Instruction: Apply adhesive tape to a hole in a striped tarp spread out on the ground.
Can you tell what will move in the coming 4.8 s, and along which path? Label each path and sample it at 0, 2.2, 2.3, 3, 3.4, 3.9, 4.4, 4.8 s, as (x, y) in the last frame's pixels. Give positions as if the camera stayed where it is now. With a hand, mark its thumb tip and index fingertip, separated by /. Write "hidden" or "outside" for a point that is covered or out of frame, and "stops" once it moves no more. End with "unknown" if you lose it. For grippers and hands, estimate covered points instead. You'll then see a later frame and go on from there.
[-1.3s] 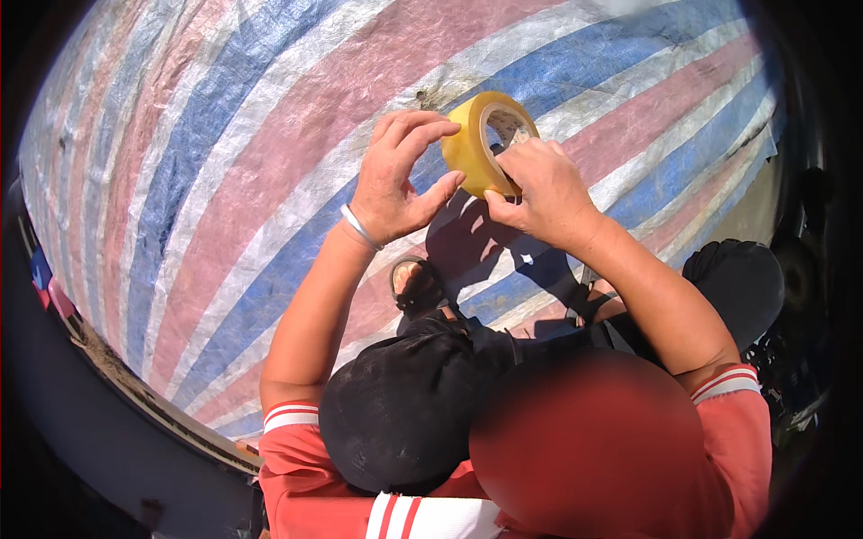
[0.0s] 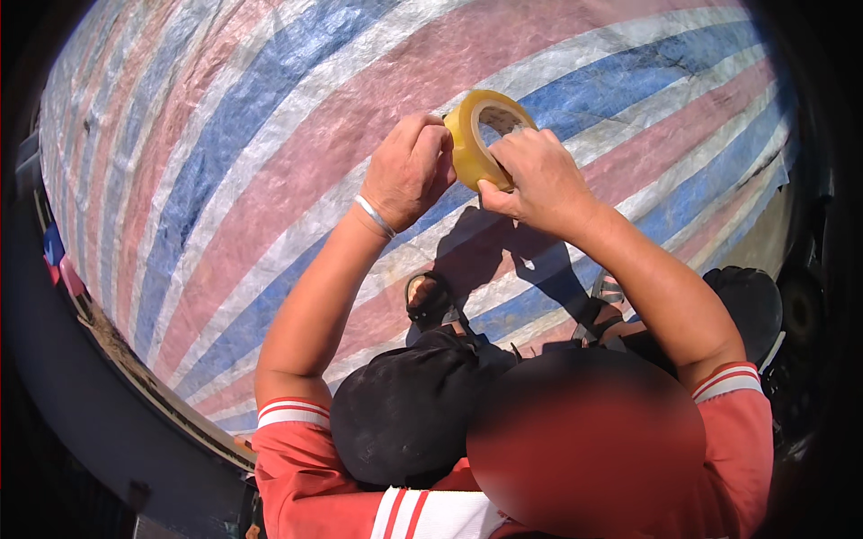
yellowish roll of packing tape: (488, 139) hidden hidden hidden hidden hidden hidden (489, 13)

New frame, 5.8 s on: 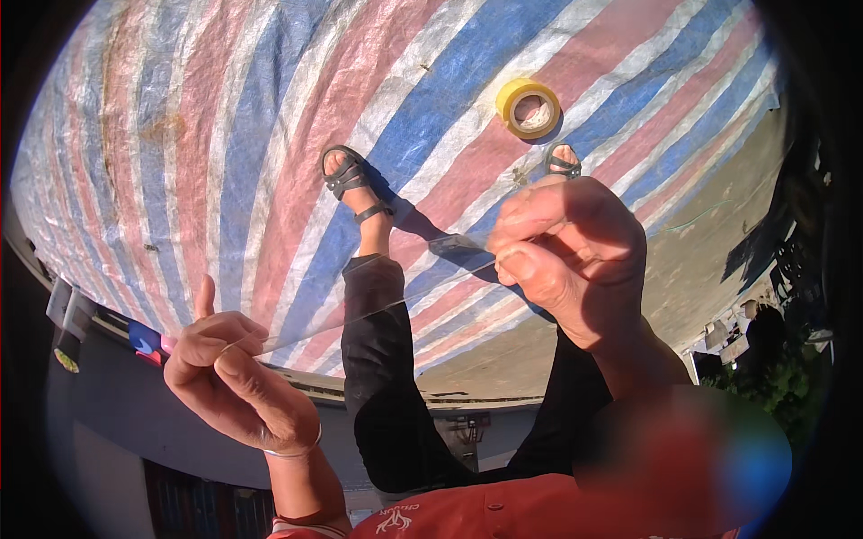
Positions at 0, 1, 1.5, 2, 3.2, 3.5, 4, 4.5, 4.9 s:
yellowish roll of packing tape: (529, 108) (529, 108) (529, 108) (529, 108) (529, 108) (529, 109) (538, 115) (629, 226) outside
strip of clear tape: (378, 299) (432, 82) (441, 90) hidden hidden hidden hidden hidden hidden
left hand: (223, 349)/(225, 343) (399, 52)/(394, 50) (406, 75)/(406, 42) (465, 131)/(464, 90) (476, 131)/(482, 98) (462, 151)/(468, 138) (504, 148)/(499, 119) (549, 251)/(561, 232) outside
right hand: (509, 274)/(508, 209) (464, 93)/(468, 99) (483, 106)/(486, 116) (464, 165)/(470, 171) (547, 177)/(552, 184) (528, 142)/(537, 138) (519, 142)/(532, 137) (572, 265)/(595, 238) (408, 538)/(465, 517)

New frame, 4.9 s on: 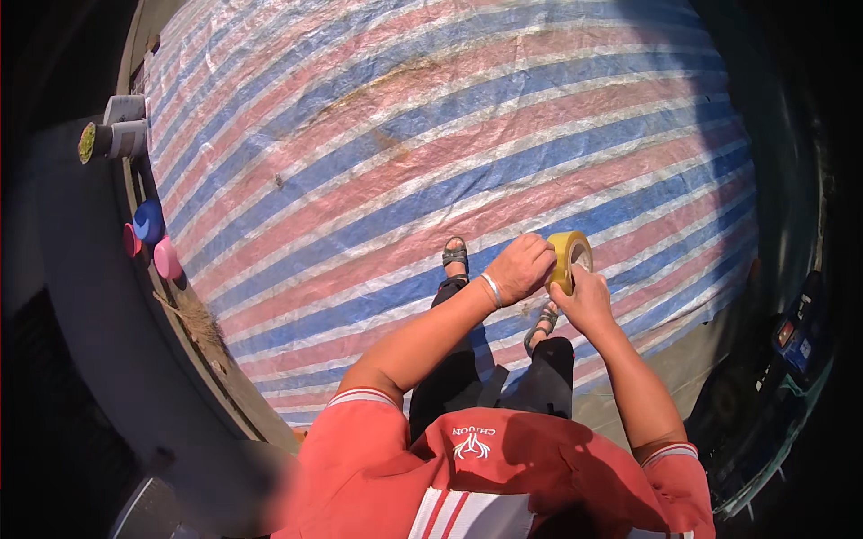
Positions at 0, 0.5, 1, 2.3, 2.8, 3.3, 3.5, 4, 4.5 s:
yellowish roll of packing tape: (568, 261) (478, 222) (356, 157) (105, 210) (126, 252) (213, 242) (236, 223) (307, 177) (325, 176)
left hand: (547, 269)/(552, 258) (417, 187)/(409, 179) (228, 201)/(221, 200) (89, 322)/(86, 330) (80, 293)/(80, 291) (143, 249)/(145, 245) (168, 240)/(176, 231) (194, 217)/(200, 211) (194, 219)/(195, 217)
right hand: (553, 287)/(566, 278) (488, 230)/(486, 174) (366, 157)/(358, 151) (107, 237)/(116, 216) (107, 275)/(100, 269) (196, 255)/(186, 248) (226, 232)/(220, 221) (316, 176)/(312, 171) (297, 199)/(292, 177)

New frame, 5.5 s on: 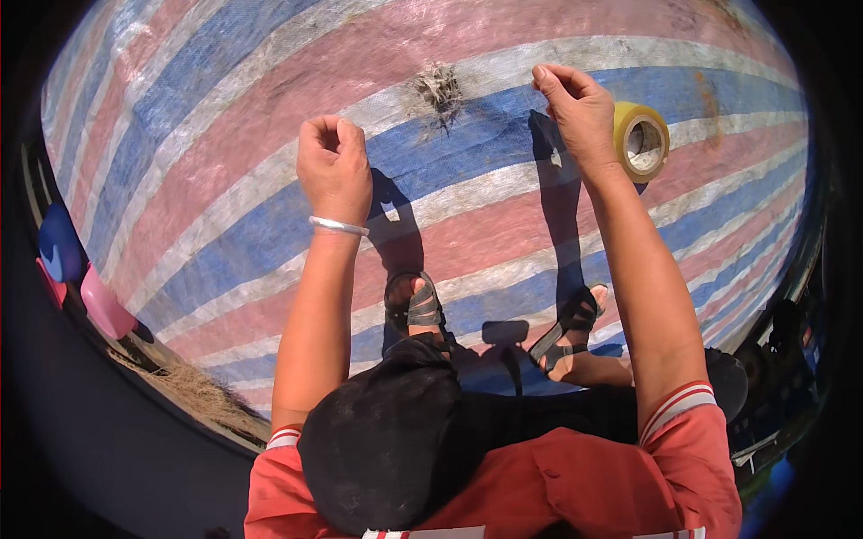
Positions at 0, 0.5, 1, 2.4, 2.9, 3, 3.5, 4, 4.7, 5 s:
yellowish roll of packing tape: (638, 141) (638, 141) (638, 141) (627, 137) (635, 146) (632, 148) (594, 166) (520, 211) (293, 190) (293, 169)
strip of clear tape: (445, 110) (430, 92) (427, 97) (434, 101) stops
left hand: (348, 121)/(345, 127) (338, 103)/(333, 110) (346, 104)/(328, 102) (302, 173)/(253, 148) (563, 173)/(582, 146) (584, 162)/(605, 132) (553, 166)/(562, 163) (411, 175)/(408, 170) (252, 259)/(256, 255) (192, 284)/(207, 293)
right hand: (535, 72)/(533, 73) (509, 48)/(509, 50) (494, 57)/(510, 55) (625, 174)/(633, 160) (612, 174)/(624, 160) (608, 182)/(621, 167) (578, 195)/(596, 172) (547, 247)/(540, 190) (301, 255)/(340, 159) (320, 207)/(344, 127)

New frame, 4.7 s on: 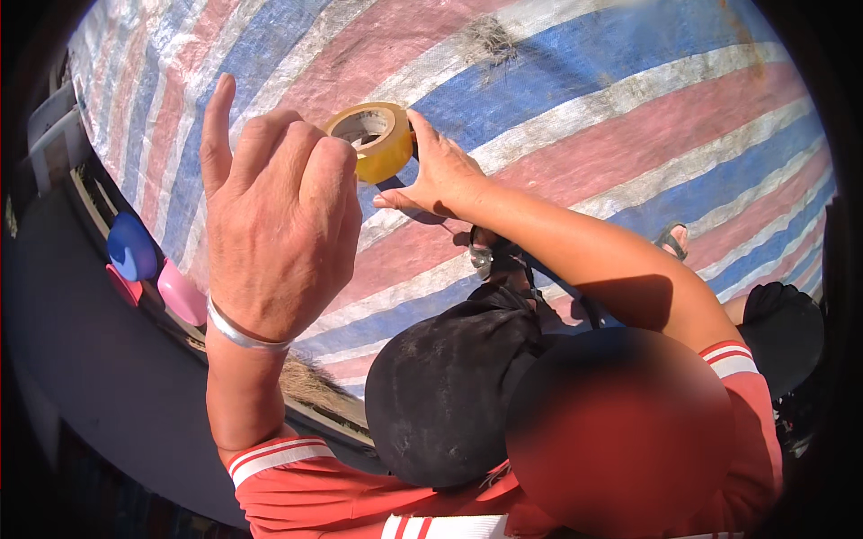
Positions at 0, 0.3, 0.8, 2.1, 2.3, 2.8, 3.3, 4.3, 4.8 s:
yellowish roll of packing tape: (368, 140) (365, 122) (481, 150) (547, 170) (581, 188) (592, 190) (564, 146) (675, 269) (716, 302)
left hand: (333, 173)/(336, 162) (273, 197)/(287, 196) (290, 208)/(274, 212) (424, 116)/(381, 99) (407, 89)/(373, 87) (481, 120)/(447, 118) (496, 108)/(461, 109) (648, 82)/(539, 100) (226, 404)/(225, 402)
right hand: (382, 205)/(409, 114) (396, 160)/(408, 83) (502, 130)/(447, 98) (571, 165)/(555, 114) (600, 170)/(568, 124) (571, 163)/(576, 158) (525, 172)/(559, 110) (609, 407)/(626, 391) (653, 455)/(696, 426)

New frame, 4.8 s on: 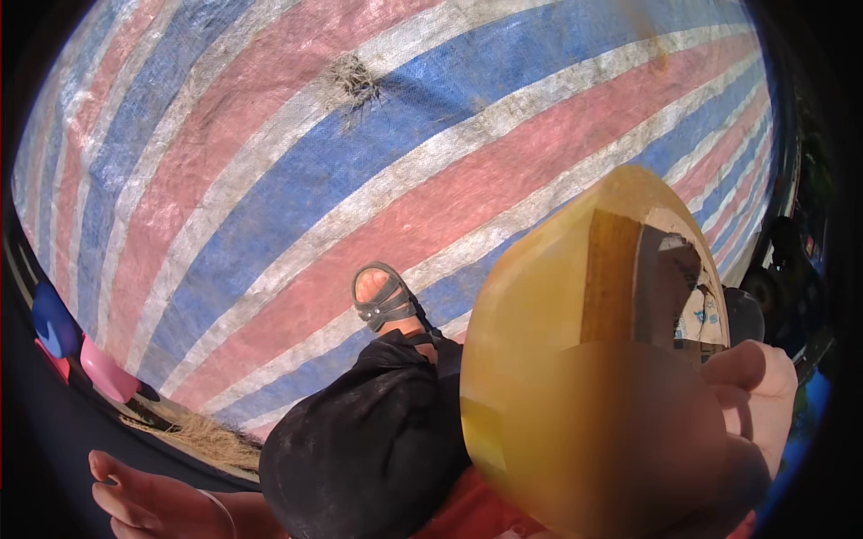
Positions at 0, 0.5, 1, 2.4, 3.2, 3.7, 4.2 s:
yellowish roll of packing tape: (593, 344) (550, 395) (569, 112) (554, 118) stops
strip of clear tape: hidden hidden (233, 475) (356, 97) (359, 94) (376, 79) (404, 61)
left hand: (151, 488)/(152, 486) (170, 427)/(178, 437) (141, 372)/(156, 398) (291, 128)/(297, 139) (307, 112)/(296, 129) (358, 126)/(314, 85) (417, 128)/(381, 61)
right hand: (547, 507)/(580, 487) (617, 483)/(598, 470) (539, 132)/(533, 109) (421, 45)/(424, 50) (399, 56)/(421, 52) (431, 41)/(451, 43) (433, 46)/(449, 48)

